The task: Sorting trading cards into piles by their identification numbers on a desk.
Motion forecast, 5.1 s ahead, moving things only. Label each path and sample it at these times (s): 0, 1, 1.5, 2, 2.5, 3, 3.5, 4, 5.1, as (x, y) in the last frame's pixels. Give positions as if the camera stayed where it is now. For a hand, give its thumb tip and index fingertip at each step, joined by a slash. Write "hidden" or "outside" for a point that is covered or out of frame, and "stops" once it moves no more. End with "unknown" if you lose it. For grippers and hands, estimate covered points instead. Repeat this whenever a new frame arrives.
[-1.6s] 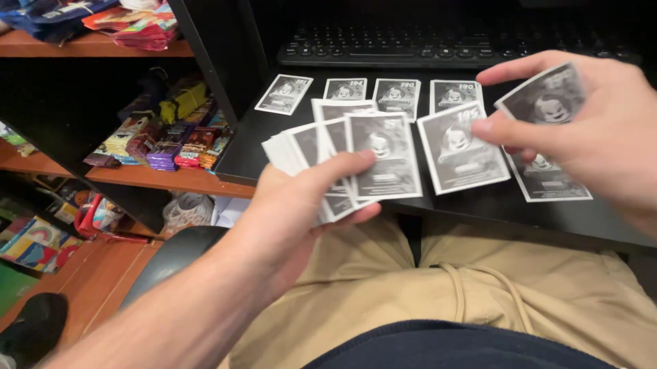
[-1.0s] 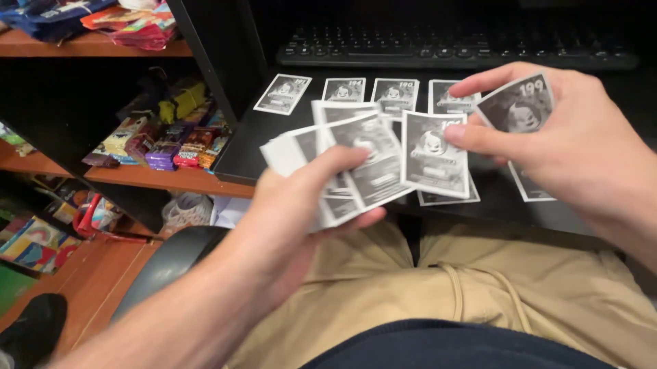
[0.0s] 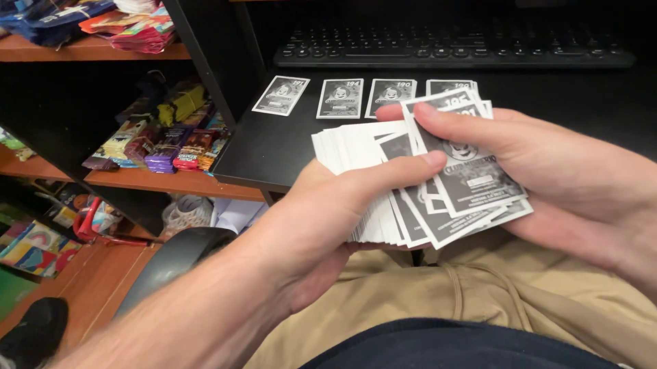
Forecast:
deck of trading cards: (375, 184) (377, 208) (389, 184) (416, 182) (514, 176) (496, 155) (459, 177) (389, 176) (398, 196)
small bunch of trading cards: (498, 174) (555, 189) (557, 116) (555, 154) (653, 96) (619, 179) (625, 165) (621, 115) (484, 144)
trading card 196: hidden (462, 235) (496, 156) hidden hidden hidden hidden (473, 170) hidden
trading card 200: hidden hidden (413, 190) (486, 198) (612, 144) (605, 147) (596, 152) (583, 159) (583, 159)
trading card 197: hidden hidden hidden hidden hidden hidden (539, 177) (527, 161) (479, 190)
left hand: (438, 160)/(442, 137) (440, 219)/(447, 181) (427, 184)/(427, 162) (489, 193)/(486, 162) (565, 185)/(543, 180) (584, 169)/(572, 137) (549, 183)/(534, 151) (452, 174)/(446, 173) (416, 222)/(390, 193)
right hand: (414, 108)/(370, 123) (476, 207)/(462, 147) (496, 145)/(506, 97) (472, 168)/(475, 128) (601, 129)/(619, 73) (534, 119)/(517, 158) (564, 121)/(523, 102) (536, 138)/(529, 100) (442, 166)/(435, 135)

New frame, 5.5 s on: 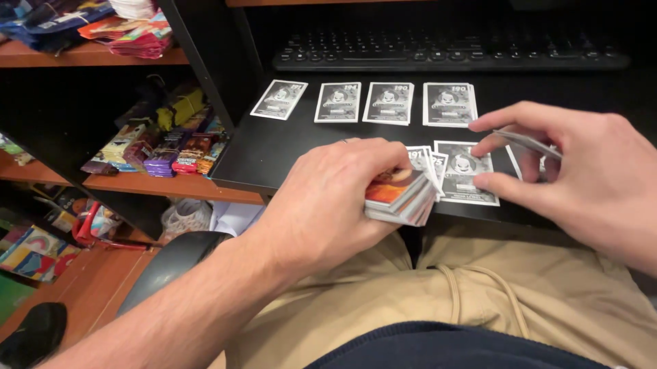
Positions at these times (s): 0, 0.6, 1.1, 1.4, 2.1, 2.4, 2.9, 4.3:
deck of trading cards: (400, 195) (430, 193) (347, 133) (403, 149) (544, 170) (543, 165) (456, 156) (386, 169)
small bunch of trading cards: (529, 144) (533, 163) (574, 150) (597, 142) (645, 127) (637, 157) (573, 91) (606, 101)
trading card 191: (419, 162) (457, 171) (440, 180) (568, 119) (582, 171) (551, 139) (513, 99) (520, 95)
trading card 190: hidden hidden hidden hidden hidden hidden (470, 149) (439, 159)
left hand: (414, 207)/(381, 194) (440, 204)/(414, 194) (388, 139)/(382, 137) (433, 167)/(435, 158) (545, 201)/(520, 169) (544, 195)/(516, 166) (487, 131)/(490, 141) (422, 161)/(419, 152)
right hand: (475, 180)/(468, 135) (470, 198)/(469, 142) (479, 208)/(427, 179) (598, 128)/(544, 104) (585, 158)/(555, 93) (573, 194)/(556, 143) (525, 116)/(514, 88) (526, 129)/(537, 78)

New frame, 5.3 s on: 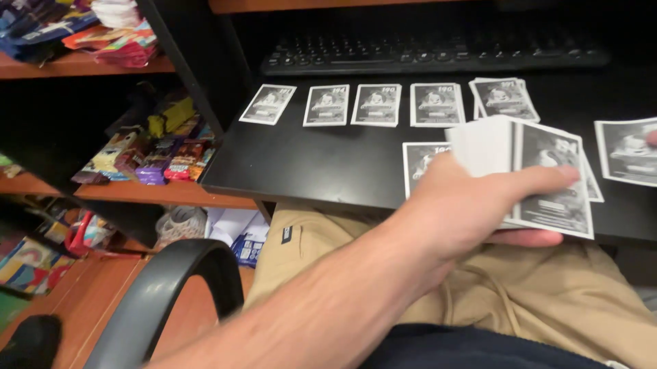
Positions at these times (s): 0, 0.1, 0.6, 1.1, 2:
deck of trading cards: (521, 172) (531, 180) (505, 184) (432, 180) (422, 186)
small bunch of trading cards: hidden hidden hidden (602, 137) (563, 123)
trading card 197: (504, 175) (514, 175) (600, 175) (600, 175) hidden
trading card 194: (551, 179) (559, 185) (538, 186) (527, 171) (539, 188)
trading card 193: hidden hidden hidden (454, 178) (504, 181)
left hand: (576, 178)/(556, 168) (584, 181)/(558, 175) (549, 176)/(541, 159) (470, 174)/(468, 160) (462, 182)/(447, 164)

